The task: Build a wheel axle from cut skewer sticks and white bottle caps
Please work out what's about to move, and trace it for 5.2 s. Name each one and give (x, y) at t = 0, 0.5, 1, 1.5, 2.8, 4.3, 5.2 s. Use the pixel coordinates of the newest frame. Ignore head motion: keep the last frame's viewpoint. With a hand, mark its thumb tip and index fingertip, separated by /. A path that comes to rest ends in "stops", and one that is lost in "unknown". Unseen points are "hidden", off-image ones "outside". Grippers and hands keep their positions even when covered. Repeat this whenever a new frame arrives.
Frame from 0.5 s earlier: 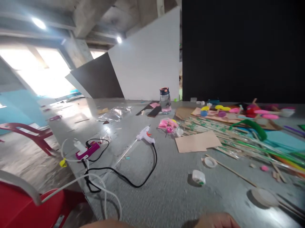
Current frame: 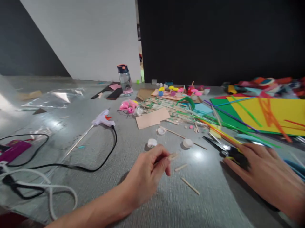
bundle of wooden skewers: (164, 161) (169, 164) (170, 167) (168, 164) (176, 167) (151, 157) (155, 144)
short cut skewer piece: (181, 168) (181, 168) (181, 168) (181, 168) (188, 163) (183, 165) (183, 165)
short cut skewer piece: (191, 186) (187, 171) (190, 178) (186, 173) (188, 171) stops
left hand: (172, 157)/(171, 170) (174, 161)/(173, 174) (186, 170)/(180, 179) (184, 164)/(175, 172) (183, 165)/(178, 175) (171, 154)/(175, 154) (164, 143)/(170, 141)
right hand: (231, 159)/(235, 149) (195, 170)/(196, 179) (200, 183)/(199, 187) (196, 176)/(192, 179) (192, 167)/(187, 165) (196, 127)/(197, 128) (169, 141)/(173, 149)

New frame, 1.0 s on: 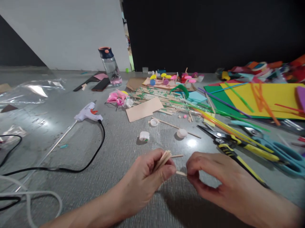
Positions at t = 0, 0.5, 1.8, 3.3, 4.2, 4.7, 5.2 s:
bundle of wooden skewers: (161, 163) (158, 160) (167, 162) (139, 154) (143, 139) (116, 129) (122, 132)
single wooden skewer: hidden hidden hidden hidden hidden (159, 164) (184, 153)
short cut skewer piece: (182, 174) (178, 168) (181, 165) stops
left hand: (178, 165)/(171, 174) (175, 158)/(167, 167) (174, 159)/(170, 169) (162, 147)/(167, 147) (154, 137)/(161, 133) (134, 126)/(141, 126) (170, 159)/(175, 167)
right hand: (192, 175)/(192, 180) (188, 168)/(185, 172) (185, 159)/(180, 157) (188, 117)/(189, 118) (159, 134)/(164, 142) (180, 153)/(194, 165) (186, 150)/(190, 160)

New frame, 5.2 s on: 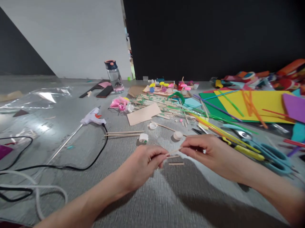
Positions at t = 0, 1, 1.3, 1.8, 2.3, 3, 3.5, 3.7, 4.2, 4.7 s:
single wooden skewer: (178, 152) (171, 178) (176, 182) (175, 186) (170, 185) (176, 189) (175, 181) (180, 181) (176, 161) (177, 160)
short cut skewer piece: (172, 156) (171, 153) (173, 155) (171, 159) (173, 166) (178, 168) (169, 158) (166, 157) (173, 163) (173, 160)
left hand: (166, 157)/(171, 165) (176, 161)/(175, 166) (176, 166)/(175, 179) (173, 162)/(169, 181) (175, 166)/(170, 182) (182, 173)/(179, 186) (180, 161)/(175, 172) (175, 159)/(173, 161) (171, 159)/(170, 161) (174, 157)/(172, 167)
right hand: (180, 150)/(184, 158) (169, 157)/(174, 166) (171, 160)/(175, 168) (169, 167)/(178, 175) (170, 167)/(176, 175) (175, 170)/(180, 169) (169, 165)/(173, 177) (170, 167)/(175, 182) (178, 163)/(176, 168) (178, 159)/(183, 170)

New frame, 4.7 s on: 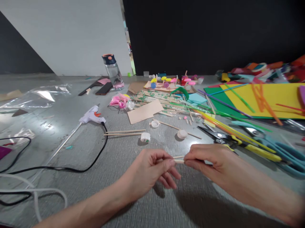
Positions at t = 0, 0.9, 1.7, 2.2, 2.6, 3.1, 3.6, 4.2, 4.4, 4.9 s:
yellow and black pliers: (228, 141) (238, 148) (241, 136) (225, 155) (220, 159) (212, 158) (214, 163) (219, 166) (218, 166) (216, 166)
single wooden skewer: (183, 161) (195, 139) (191, 122) (190, 113) (188, 111) (198, 118) (202, 121) (205, 126) (206, 125) (203, 125)
short cut skewer piece: (178, 161) (178, 143) (174, 133) (173, 128) (172, 127) (178, 133) (181, 137) (184, 141) (185, 140) (182, 142)
left hand: (179, 159)/(177, 169) (183, 144)/(179, 153) (175, 135)/(175, 141) (173, 132)/(175, 139) (173, 131)/(177, 138) (178, 138)/(180, 144) (182, 141)/(184, 148) (186, 146)/(187, 155) (187, 146)/(186, 156) (186, 149)/(184, 157)
right hand: (184, 161)/(190, 172) (214, 130)/(213, 131) (246, 152)/(248, 155) (238, 174)/(228, 147) (234, 181)/(223, 153) (221, 169)/(206, 154) (219, 178)/(207, 148) (214, 174)/(206, 148) (214, 173)/(203, 150) (215, 173)/(198, 151)

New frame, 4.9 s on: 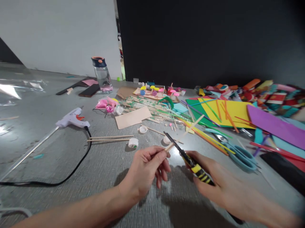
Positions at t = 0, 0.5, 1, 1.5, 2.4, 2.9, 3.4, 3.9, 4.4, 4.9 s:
yellow and black pliers: (195, 167) (197, 168) (196, 170) (197, 168) (210, 154) (206, 149) (206, 149) (206, 149) hidden hidden
single wooden skewer: (185, 132) (186, 133) (189, 137) (187, 135) (198, 135) (184, 152) (185, 159) (185, 163) (180, 138) hidden
short cut skewer piece: (169, 147) (169, 148) (171, 152) (170, 150) (173, 150) (176, 156) (176, 161) (176, 161) (173, 152) (174, 151)
left hand: (171, 153)/(170, 161) (172, 152)/(169, 165) (173, 154)/(168, 167) (173, 152)/(168, 165) (170, 155)/(171, 165) (174, 161)/(172, 174) (172, 163)/(170, 174) (173, 163)/(170, 173) (173, 155)/(171, 165) (174, 155)/(176, 152)
right hand: (195, 174)/(181, 155) (195, 175)/(182, 156) (200, 180)/(186, 165) (196, 175)/(184, 155) (209, 161)/(210, 153) (191, 158)/(190, 166) (184, 163)/(187, 171) (184, 167)/(187, 174) (185, 139)/(180, 140) (180, 155)/(182, 165)

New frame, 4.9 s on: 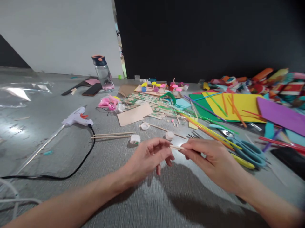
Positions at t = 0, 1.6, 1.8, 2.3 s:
yellow and black pliers: hidden hidden (217, 154) (217, 135)
short cut skewer piece: (175, 147) (169, 156) (168, 145) (164, 140)
left hand: (175, 151)/(177, 147) (169, 157)/(168, 161) (167, 143)/(164, 145) (163, 136)/(160, 145)

